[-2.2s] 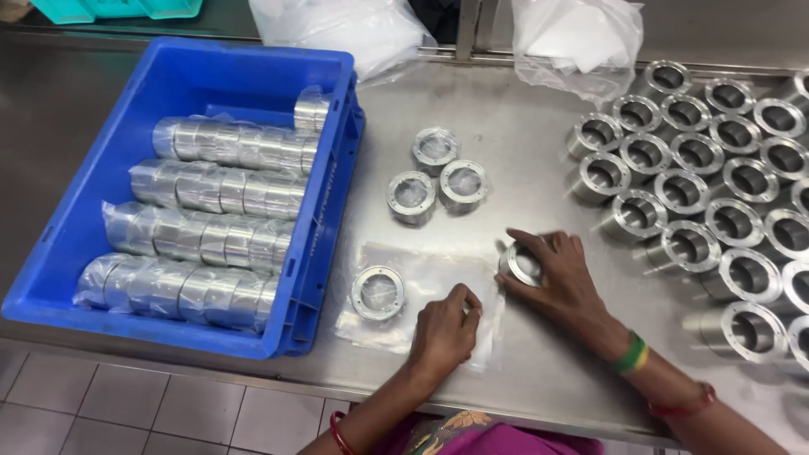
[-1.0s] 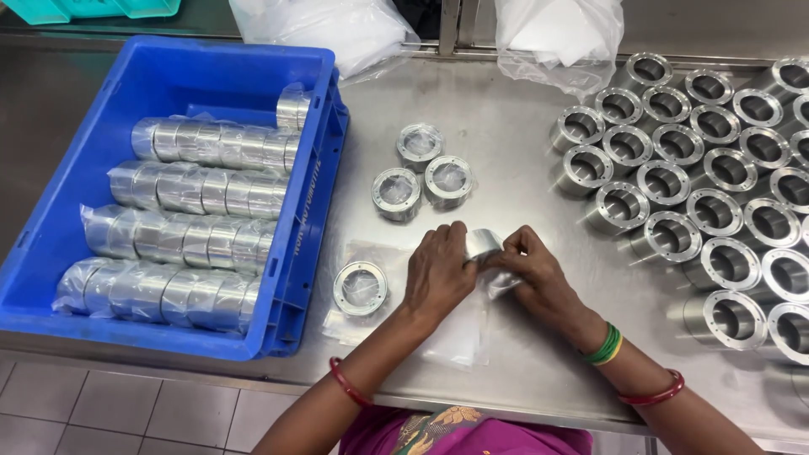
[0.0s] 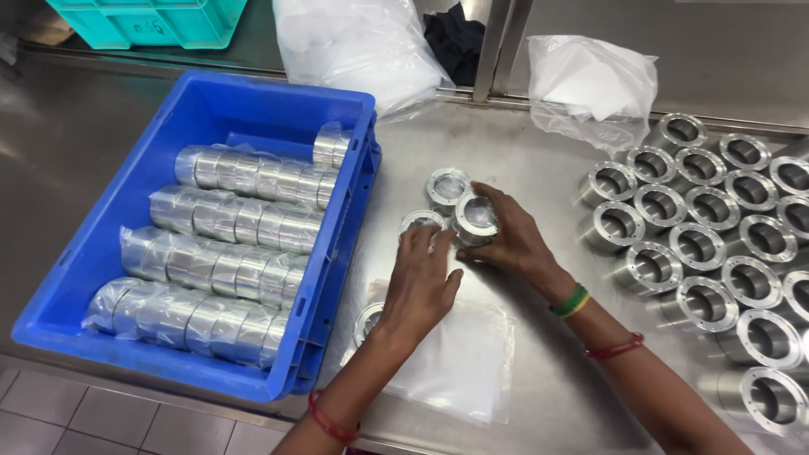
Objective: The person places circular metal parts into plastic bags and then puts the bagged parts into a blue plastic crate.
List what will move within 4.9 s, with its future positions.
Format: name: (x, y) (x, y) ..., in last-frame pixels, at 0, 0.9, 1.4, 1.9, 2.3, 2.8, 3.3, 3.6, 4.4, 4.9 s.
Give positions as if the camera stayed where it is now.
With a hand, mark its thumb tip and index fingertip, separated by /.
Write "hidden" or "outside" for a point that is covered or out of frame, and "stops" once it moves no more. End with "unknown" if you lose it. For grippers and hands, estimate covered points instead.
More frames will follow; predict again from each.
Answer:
circular metal part: (477, 216) (253, 116) (287, 139) (303, 136) (297, 141) (290, 147) (288, 142) (286, 144) (292, 156) (292, 156)
bagged circular metal part: (470, 235) (279, 123) (307, 142) (304, 142) (304, 142) (304, 142) (305, 149) hidden hidden (307, 160)
bagged circular metal part: (447, 190) (447, 200) (384, 214) (405, 207) (321, 121) (234, 124) (249, 136) (251, 136) (278, 148) (252, 154)
bagged circular metal part: (422, 229) (422, 229) (422, 229) (418, 229) (352, 143) (264, 139) (266, 137) (267, 138) (296, 151) (270, 155)
circular metal part: (767, 399) (767, 399) (767, 399) (767, 399) (767, 399) hidden hidden hidden hidden (748, 373)
left hand: (458, 273)/(452, 232) (268, 112)/(234, 97) (311, 139)/(268, 112) (307, 148)/(289, 106) (355, 167)/(348, 101) (257, 124)/(212, 113) (265, 119)/(237, 110) (278, 127)/(233, 108) (278, 132)/(255, 129) (397, 378)/(416, 356)
right hand: (457, 258)/(475, 177) (449, 240)/(427, 196) (393, 265)/(367, 220) (407, 242)/(399, 195) (348, 139)/(348, 104) (391, 125)/(401, 99) (287, 141)/(287, 129) (285, 141)/(296, 135) (310, 175)/(309, 159) (721, 402)/(739, 391)

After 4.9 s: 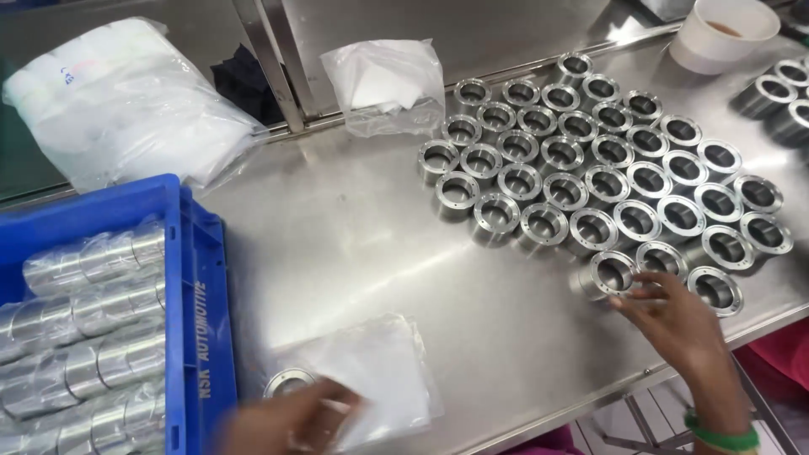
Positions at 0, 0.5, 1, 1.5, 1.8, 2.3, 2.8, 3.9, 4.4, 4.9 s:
circular metal part: (608, 274) (523, 311) (414, 378) (363, 371) (417, 372) (431, 340) (430, 292) (372, 269) stops
circular metal part: (437, 159) (437, 159) (437, 159) (437, 159) (437, 159) (437, 159) (437, 159) (450, 291) (445, 326) (423, 367)
left hand: (339, 429)/(352, 396) (420, 377)/(413, 379) (406, 371)/(407, 384) (387, 344)/(389, 355) (415, 344)/(426, 355) (443, 351)/(420, 334) (469, 412)/(432, 360) (429, 397)/(408, 405) (426, 400)/(420, 402) (400, 383)/(397, 394)
right hand: (610, 302)/(620, 286) (504, 325)/(529, 270) (423, 389)/(405, 323) (429, 375)/(417, 316) (438, 362)/(421, 313) (460, 365)/(451, 359) (420, 267)/(431, 245) (441, 317)/(428, 281) (444, 357)/(423, 310) (426, 354)/(438, 328)

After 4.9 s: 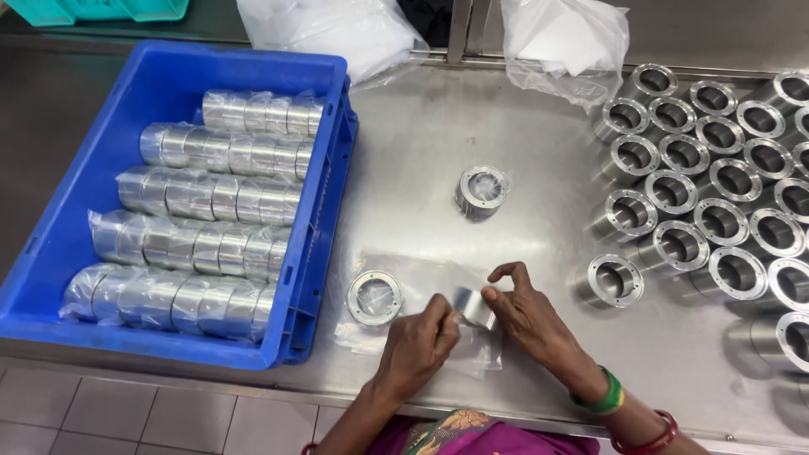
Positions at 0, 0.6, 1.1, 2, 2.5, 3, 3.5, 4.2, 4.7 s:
circular metal part: (477, 307) (507, 294) (523, 291) (481, 167) stops
circular metal part: (612, 281) (612, 281) (612, 281) (612, 281) (565, 322) (491, 325) (457, 298) (505, 295) (555, 255)
left hand: (454, 309)/(446, 318) (523, 301)/(506, 265) (525, 317)/(502, 291) (456, 327)/(455, 320) (466, 339)/(447, 321) (462, 333)/(458, 334) (463, 313)/(457, 323) (490, 308)/(482, 289) (502, 361)/(485, 305)
right hand: (482, 298)/(498, 282) (512, 313)/(518, 292) (511, 338)/(537, 280) (535, 225)/(545, 209) (537, 349)/(561, 289) (498, 350)/(486, 286) (484, 292)/(496, 275) (517, 329)/(509, 317) (557, 240)/(567, 231)

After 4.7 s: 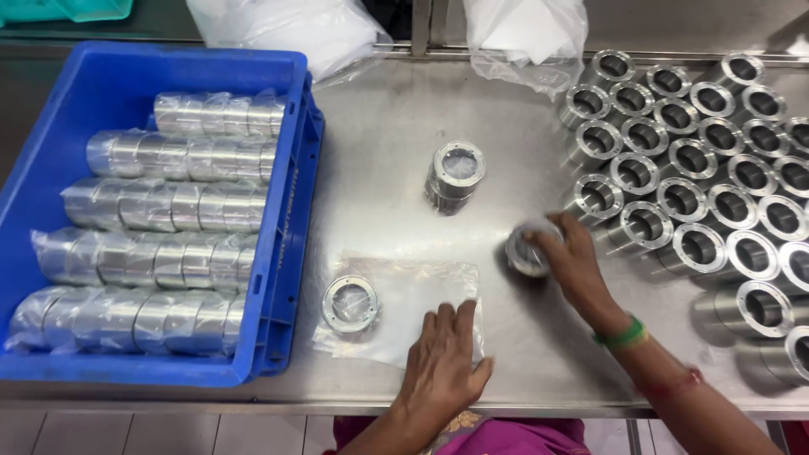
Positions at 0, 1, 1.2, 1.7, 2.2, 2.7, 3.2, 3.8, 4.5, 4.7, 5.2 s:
circular metal part: (531, 249) (502, 167) (502, 167) (502, 167) (502, 167) (502, 167) (502, 167) (358, 136) (156, 93) (113, 80) (157, 113)
circular metal part: (595, 198) (527, 306) (496, 315) (457, 304) (494, 302) (517, 265) (512, 147) (517, 225) (108, 72) (80, 63) (126, 110)
left hand: (487, 359)/(467, 305) (453, 331)/(445, 333) (456, 327)/(452, 333) (452, 292)/(443, 300) (490, 326)/(483, 268) (532, 300)/(494, 271) (424, 269)/(404, 238) (513, 254)/(539, 213) (163, 100)/(67, 49) (126, 91)/(60, 53) (178, 117)/(131, 86)
right hand: (531, 233)/(539, 222) (503, 333)/(514, 267) (496, 334)/(493, 273) (475, 286)/(479, 267) (511, 307)/(509, 307) (500, 286)/(514, 251) (502, 134)/(508, 119) (505, 251)/(482, 192) (526, 246)/(514, 232) (538, 239)/(532, 228) (587, 180)/(581, 169)

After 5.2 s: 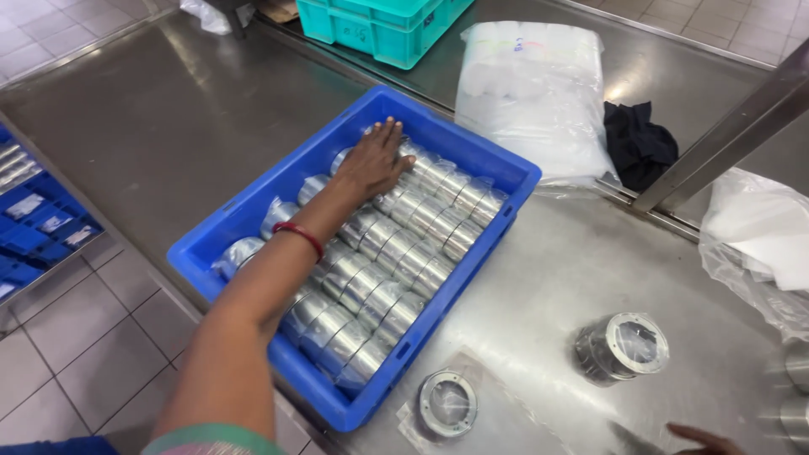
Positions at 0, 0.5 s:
circular metal part: (397, 147) (381, 140)
left hand: (410, 157)/(392, 121) (397, 178)/(384, 156)
right hand: (766, 418)/(760, 400) (588, 402)/(578, 374)

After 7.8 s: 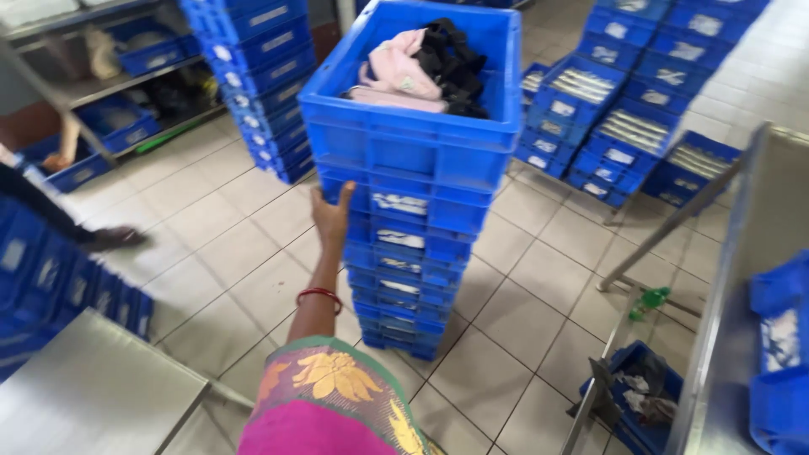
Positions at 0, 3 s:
empty blue plastic crate: (404, 196) (416, 148)
left hand: (352, 183)/(329, 186) (432, 219)/(414, 189)

